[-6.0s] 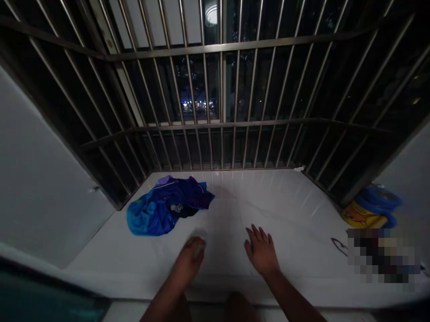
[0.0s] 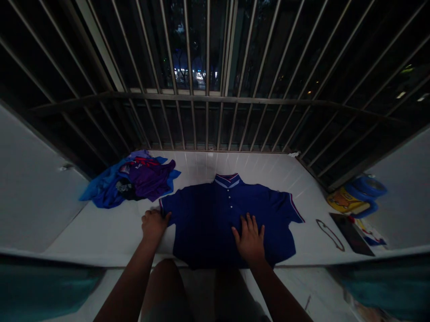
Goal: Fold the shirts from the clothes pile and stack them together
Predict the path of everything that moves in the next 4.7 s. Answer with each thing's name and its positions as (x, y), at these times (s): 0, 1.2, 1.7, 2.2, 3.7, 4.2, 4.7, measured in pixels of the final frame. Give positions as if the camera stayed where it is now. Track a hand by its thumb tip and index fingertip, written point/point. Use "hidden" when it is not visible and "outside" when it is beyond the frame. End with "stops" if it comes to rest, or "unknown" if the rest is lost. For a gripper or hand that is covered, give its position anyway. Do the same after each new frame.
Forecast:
navy blue polo shirt: (230, 224) (239, 226) (240, 224) (241, 223) (238, 229) (231, 228) (225, 230)
left hand: (169, 211)/(160, 214) (180, 228)/(188, 224) (180, 228)/(187, 224) (178, 229)/(186, 225) (206, 204)/(206, 195) (198, 206)/(196, 195) (196, 207)/(199, 201)
right hand: (236, 226)/(242, 217) (223, 218)/(227, 214) (222, 204)/(224, 207) (199, 190)/(202, 185) (288, 213)/(291, 215) (281, 207)/(286, 206) (256, 239)/(250, 222)

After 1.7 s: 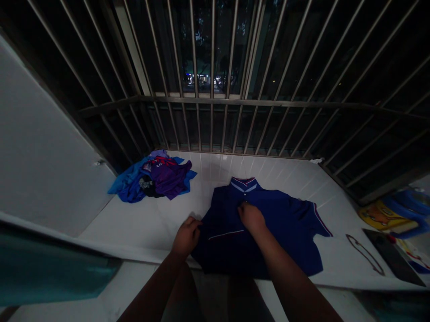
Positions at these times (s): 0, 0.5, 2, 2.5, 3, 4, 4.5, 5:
navy blue polo shirt: (259, 231) (259, 229) (255, 235) (247, 234) (242, 236) (242, 233) (239, 230) (241, 229)
left hand: (196, 228)/(204, 225) (195, 230)/(203, 226) (222, 207)/(222, 198) (214, 208)/(212, 197) (212, 209)/(214, 203) (215, 214)/(214, 204) (213, 187)/(212, 185) (227, 192)/(230, 189)
right hand: (239, 208)/(240, 211) (215, 192)/(218, 187) (312, 224)/(315, 227) (303, 217)/(309, 216) (275, 249)/(269, 230) (260, 249)/(254, 236) (264, 192)/(263, 192) (257, 191)/(253, 189)

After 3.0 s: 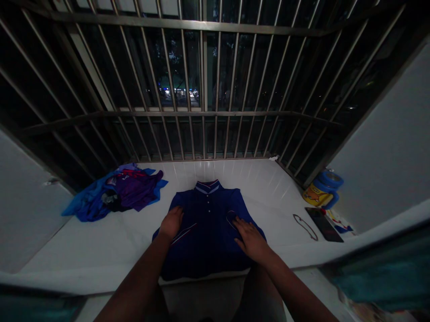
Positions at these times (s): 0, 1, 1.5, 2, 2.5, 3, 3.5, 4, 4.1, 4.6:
navy blue polo shirt: (210, 233) (208, 230) (208, 228) (209, 227) (208, 229) (209, 230) (209, 233) (207, 219) (206, 219) (205, 232)
left hand: (182, 213)/(184, 207) (184, 217)/(184, 208) (183, 192)/(183, 190) (196, 195)/(200, 192) (178, 203)/(180, 204) (179, 209)/(179, 212) (175, 208)/(176, 204) (175, 175)/(175, 174) (173, 177)/(173, 175) (163, 236)/(168, 232)
right hand: (238, 238)/(232, 222) (222, 240)/(218, 229) (228, 189)/(228, 189) (222, 189)/(220, 189) (233, 196)/(231, 195) (242, 203)/(242, 204) (240, 201)/(237, 198) (237, 171)/(237, 171) (240, 173)/(239, 172) (252, 233)/(244, 226)

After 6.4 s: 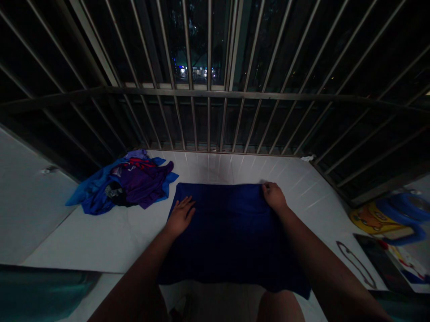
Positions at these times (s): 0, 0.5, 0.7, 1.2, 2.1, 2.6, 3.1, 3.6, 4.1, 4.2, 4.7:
navy blue polo shirt: (227, 234) (225, 236) (225, 237) (227, 230) (222, 241) (223, 243) (225, 249) (224, 230) (248, 231) (249, 233) (219, 237)
left hand: (193, 208)/(195, 202) (183, 201)/(185, 198) (187, 196)/(191, 184) (185, 182)/(186, 179) (165, 275)/(175, 251) (150, 274)/(162, 266) (158, 259)/(161, 258) (168, 227)/(164, 223) (155, 224)/(158, 223) stops
right hand: (263, 186)/(263, 186) (261, 203)/(260, 202) (256, 199)/(253, 185) (267, 186)/(265, 183) (284, 263)/(276, 241) (296, 278)/(283, 261) (301, 272)/(301, 273) (279, 235)/(287, 239) (307, 221)/(309, 227) (300, 213)/(306, 216) (201, 257)/(190, 253)

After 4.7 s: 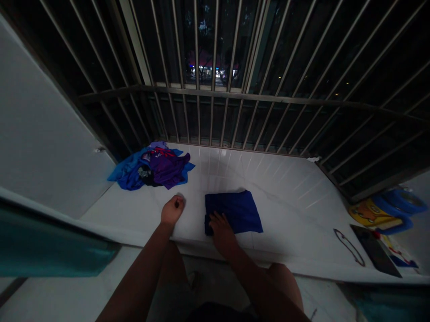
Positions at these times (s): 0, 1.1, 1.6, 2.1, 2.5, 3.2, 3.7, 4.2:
navy blue polo shirt: (232, 213) (232, 217) (240, 210) (239, 208) (272, 194) (293, 192) stops
purple jersey with pink stripes: (165, 166) (165, 166) (165, 166) (165, 166) (165, 166) (165, 166) (170, 166) (235, 230)
left hand: (180, 201)/(182, 201) (229, 196)/(228, 186) (219, 197)/(225, 190) (214, 225)/(215, 209) (205, 217)/(204, 205) (192, 202)/(190, 193) (187, 182)/(189, 183) (235, 274)/(234, 277)
right hand: (216, 230)/(206, 226) (220, 254)/(211, 253) (253, 238)/(251, 233) (236, 229)/(233, 214) (276, 210)/(268, 200) (270, 227)/(272, 219) (271, 228)/(272, 218) (258, 229)/(259, 218)

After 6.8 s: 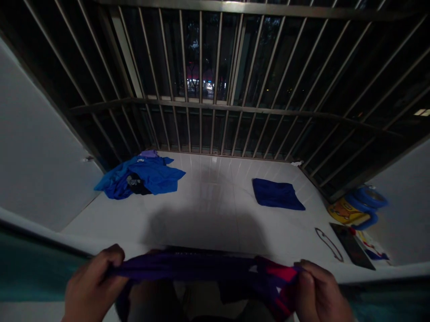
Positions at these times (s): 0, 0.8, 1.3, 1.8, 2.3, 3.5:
purple jersey with pink stripes: (212, 270) (215, 237) (212, 234) (212, 234) (211, 229) (214, 226)
left hand: (130, 259)/(123, 261) (201, 218)/(199, 205) (195, 220)/(190, 207) (195, 218)/(189, 205) (167, 202)/(162, 196) (173, 186)/(174, 182)
right hand: (296, 267)/(290, 260) (238, 221)/(240, 210) (271, 222)/(274, 219) (219, 221)/(220, 210) (210, 204)/(215, 195) (253, 193)/(253, 187)

